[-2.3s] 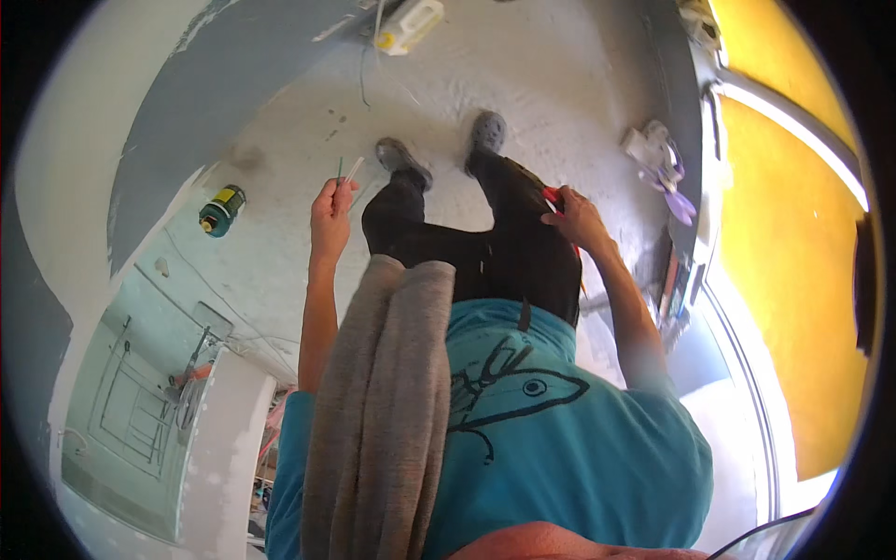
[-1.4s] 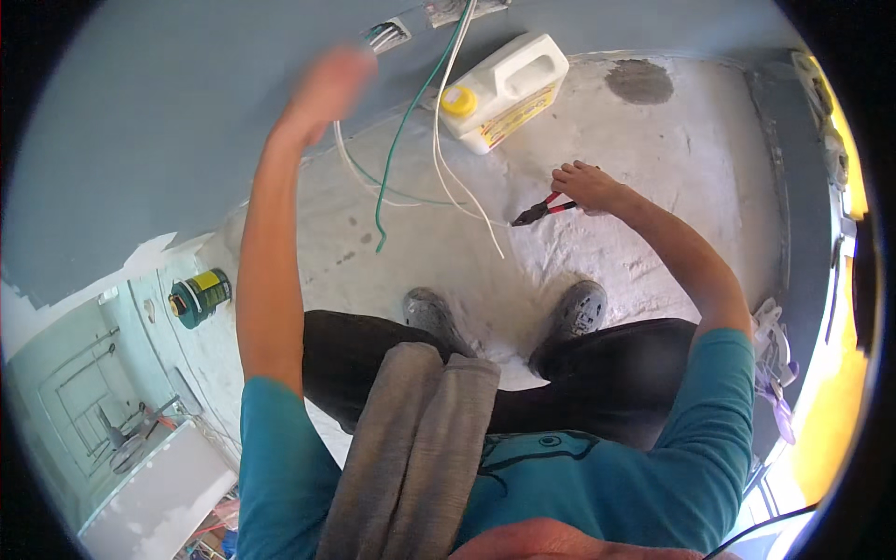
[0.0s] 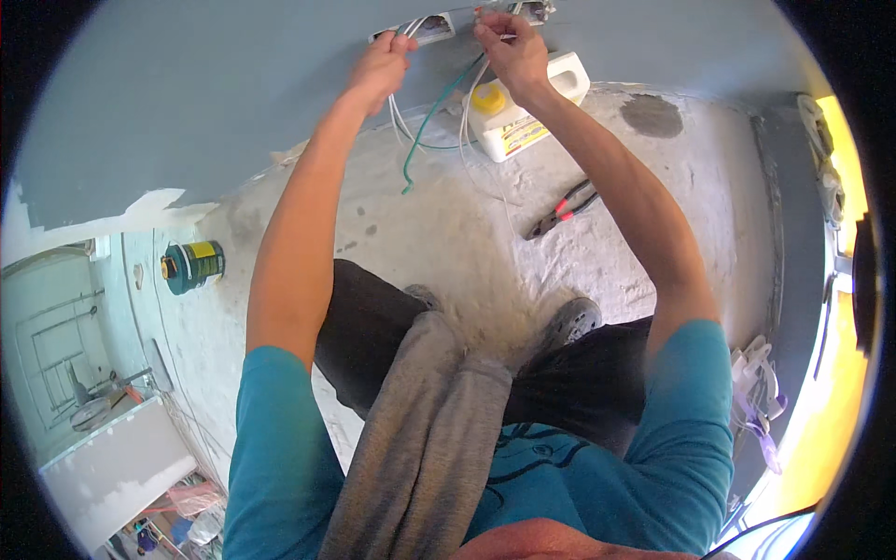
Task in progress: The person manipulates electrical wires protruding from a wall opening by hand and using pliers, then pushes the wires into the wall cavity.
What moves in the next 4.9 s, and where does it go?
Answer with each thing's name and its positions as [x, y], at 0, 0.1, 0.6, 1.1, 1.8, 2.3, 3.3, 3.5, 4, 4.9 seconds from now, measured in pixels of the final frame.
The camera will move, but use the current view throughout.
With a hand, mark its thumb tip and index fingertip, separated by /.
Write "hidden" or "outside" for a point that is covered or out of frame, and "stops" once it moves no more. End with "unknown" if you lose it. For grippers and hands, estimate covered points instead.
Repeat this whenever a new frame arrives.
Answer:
short green and white wire bundle: [399, 123] [402, 125] [398, 151] [412, 148] [409, 155] [396, 166] [405, 153] [396, 155] [393, 149] [402, 147]
left hand: [410, 38]/[415, 48] [414, 44]/[419, 54] [413, 71]/[420, 89] [412, 60]/[418, 68] [402, 57]/[413, 68] [398, 64]/[408, 73] [404, 44]/[412, 52] [398, 47]/[405, 55] [402, 43]/[406, 52] [409, 43]/[412, 48]
right hand: [483, 26]/[487, 20] [470, 46]/[474, 42] [409, 63]/[406, 72] [418, 40]/[415, 54] [410, 41]/[404, 45] [405, 50]/[405, 52] [415, 33]/[411, 38] [432, 40]/[431, 43] [492, 18]/[485, 16] [486, 13]/[485, 14]

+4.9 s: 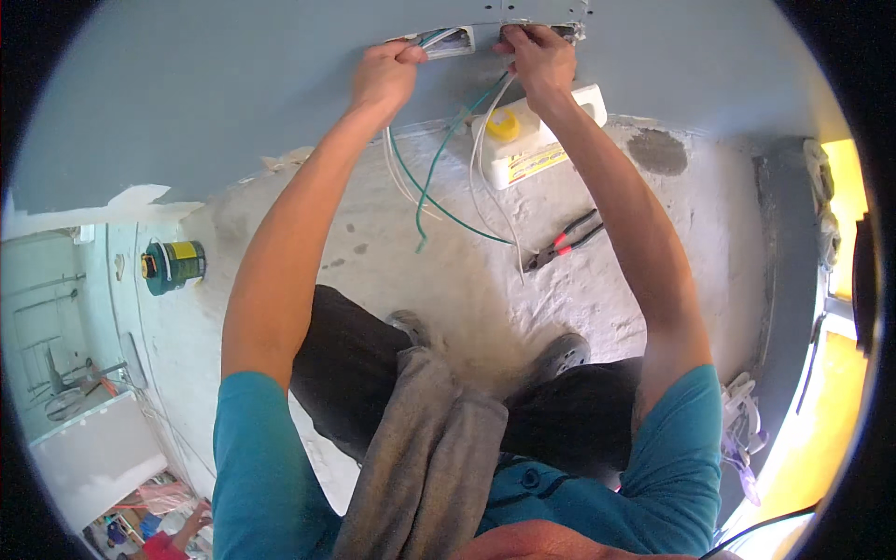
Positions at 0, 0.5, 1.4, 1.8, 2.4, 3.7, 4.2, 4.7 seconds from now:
short green and white wire bundle: [402, 167] [415, 173] [427, 171] [415, 157] [410, 140] [440, 161] [447, 165] [432, 151]
left hand: [421, 53]/[423, 59] [422, 54]/[425, 55] [430, 45]/[433, 53] [431, 44]/[430, 42] [424, 46]/[425, 41] [429, 59]/[434, 40] [428, 50]/[432, 36] [428, 47]/[425, 34]
right hand: [508, 30]/[506, 30] [518, 28]/[516, 30] [520, 29]/[520, 30] [511, 28]/[506, 32] [506, 30]/[503, 32] [506, 32]/[501, 35] [508, 42]/[511, 40] [427, 115]/[430, 103]

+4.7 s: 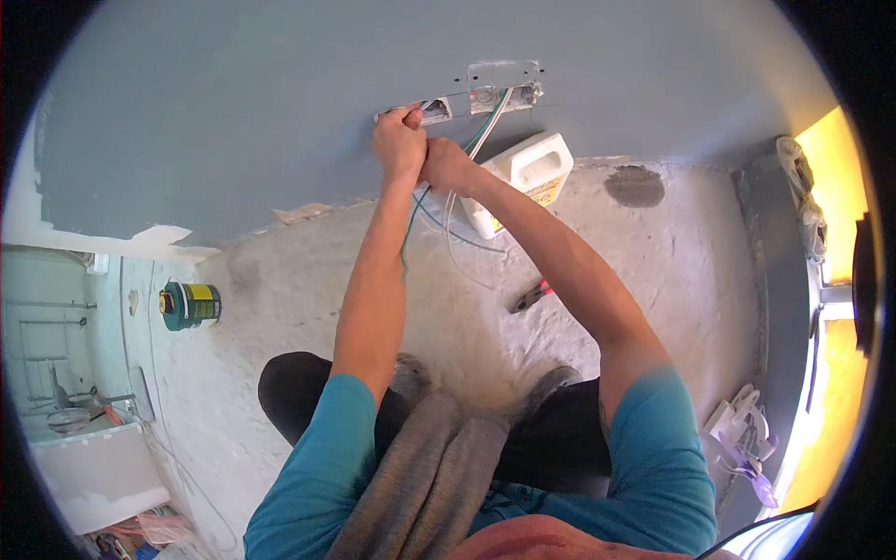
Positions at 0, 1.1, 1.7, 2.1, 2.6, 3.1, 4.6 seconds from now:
short green and white wire bundle: [424, 207] [388, 160] [381, 176] [378, 161] [379, 141] [388, 140] [394, 159]
left hand: [417, 116]/[414, 104] [391, 156]/[399, 157] [383, 151]/[394, 147] [377, 156]/[389, 151] [382, 149]/[389, 142] [389, 144]/[399, 140] [397, 185]/[414, 184]
right hand: [418, 176]/[422, 165] [389, 133]/[394, 138] [491, 102]/[491, 94] [473, 92]/[469, 95] [471, 93]/[475, 94] [473, 95]/[471, 97] [508, 102]/[509, 97]

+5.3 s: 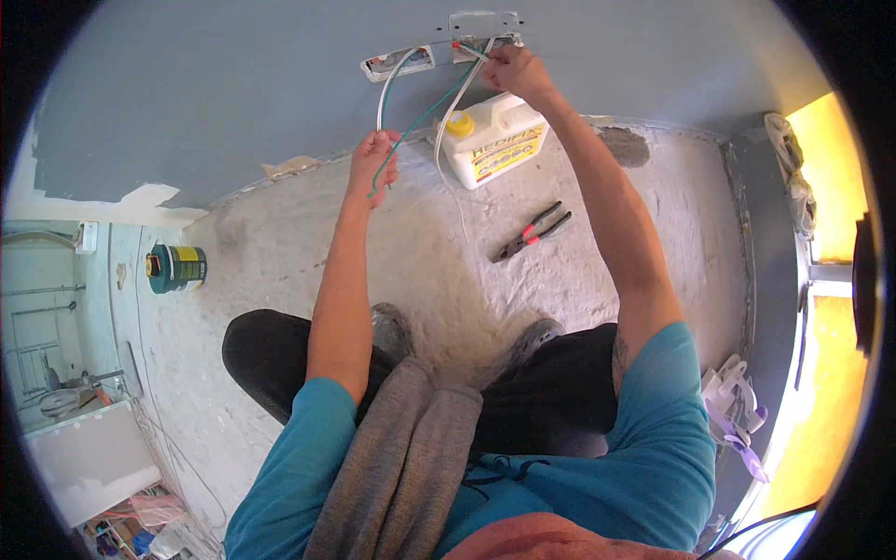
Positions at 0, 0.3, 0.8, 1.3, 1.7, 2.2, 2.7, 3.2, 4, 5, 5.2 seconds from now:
short green and white wire bundle: [382, 104] [383, 102] [381, 92] [402, 99] [406, 96] [387, 101] [397, 87] [405, 70] [398, 80] [392, 103] [396, 99]
long green and white wire bundle: [442, 116] [442, 116] [442, 116] [442, 116] [442, 116] [442, 116] [443, 121] [417, 109] [437, 121] [487, 140] [486, 137]
left hand: [384, 131]/[396, 140] [384, 127]/[397, 135] [386, 113]/[400, 119] [415, 121]/[425, 129] [427, 128]/[436, 136] [388, 130]/[386, 126] [461, 120]/[442, 109] [435, 101]/[438, 107] [454, 115]/[450, 127] [496, 151]/[484, 159] [496, 150]/[486, 161]
right hand: [486, 67]/[486, 67] [491, 57]/[493, 53] [495, 65]/[497, 73] [478, 80]/[486, 92] [473, 83]/[478, 92] [472, 79]/[471, 90] [476, 82]/[476, 94] [479, 83]/[479, 95] [477, 84]/[477, 95] [488, 85]/[492, 94] [487, 84]/[493, 89]

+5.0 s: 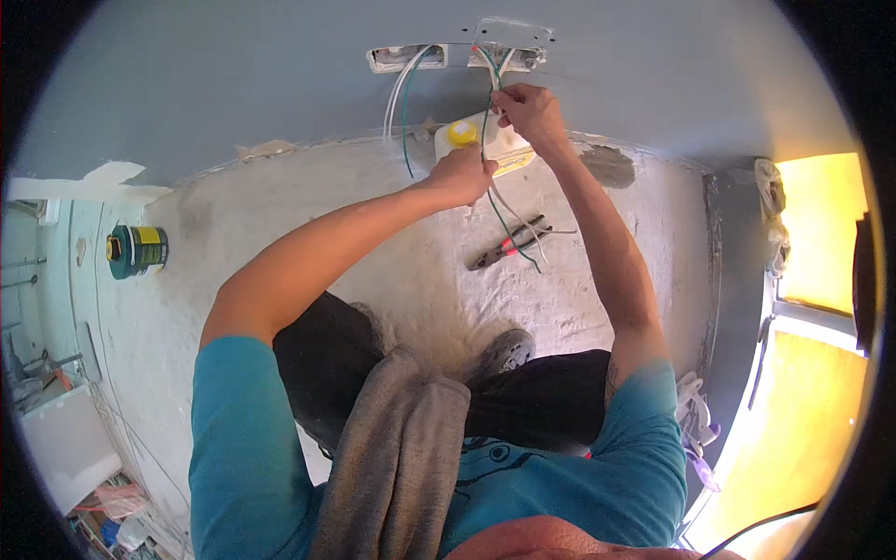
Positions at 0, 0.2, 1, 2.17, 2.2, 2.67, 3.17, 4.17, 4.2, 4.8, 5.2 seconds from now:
long green and white wire bundle: [486, 151] [486, 148] [479, 144] [506, 147] [507, 148] [495, 150] [483, 161] [514, 134] [515, 132] [513, 148] [513, 148]
white jug with yellow cap: [490, 143] [490, 143] [490, 143] [490, 143] [490, 143] [490, 143] [482, 168] [650, 251] [651, 254] [605, 237] [605, 237]
left hand: [493, 164]/[479, 170] [494, 164]/[481, 172] [480, 104]/[472, 92] [505, 110]/[507, 107] [506, 111]/[508, 107] [487, 98]/[495, 101] [476, 132]/[492, 119] [527, 105]/[526, 109] [524, 108]/[521, 113] [173, 224]/[151, 237] [141, 246]/[130, 244]
right hand: [497, 94]/[499, 103] [496, 93]/[500, 98] [490, 90]/[499, 90] [485, 86]/[490, 83] [485, 88]/[491, 84] [482, 88]/[487, 88] [516, 137]/[500, 114] [699, 243]/[711, 226] [696, 245]/[707, 228] [699, 271]/[711, 247] [711, 275]/[726, 255]

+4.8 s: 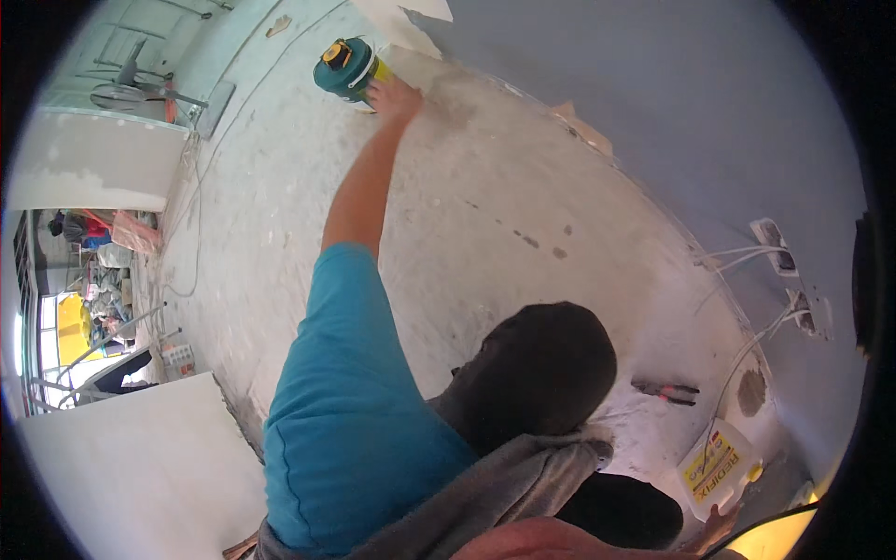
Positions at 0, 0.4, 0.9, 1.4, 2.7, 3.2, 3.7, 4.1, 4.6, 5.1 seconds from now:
green lidded bucket: [354, 73] [358, 69] [361, 67] [359, 71] [428, 232] [434, 228] [435, 229] [434, 237] [381, 322] hidden
yellow and black tape measure: [336, 55] [336, 55] [337, 45] [335, 48] [427, 220] [430, 216] [454, 156] [553, 157] [561, 172] [561, 172]
left hand: [427, 89]/[391, 78] [367, 73]/[355, 62] [355, 71]/[351, 62] [355, 73]/[353, 61] [437, 286]/[440, 276] [420, 245]/[393, 218] [430, 218]/[402, 190] [425, 203]/[426, 189] [353, 345]/[351, 321] [415, 466]/[416, 447]
right hand: [721, 509]/[741, 502] [725, 520]/[742, 517] [726, 521]/[741, 518] [726, 523]/[738, 520] [446, 247]/[415, 232] [439, 246]/[417, 218] [457, 184]/[458, 152] [539, 172]/[551, 148] [572, 214]/[572, 185] [602, 316]/[603, 292]

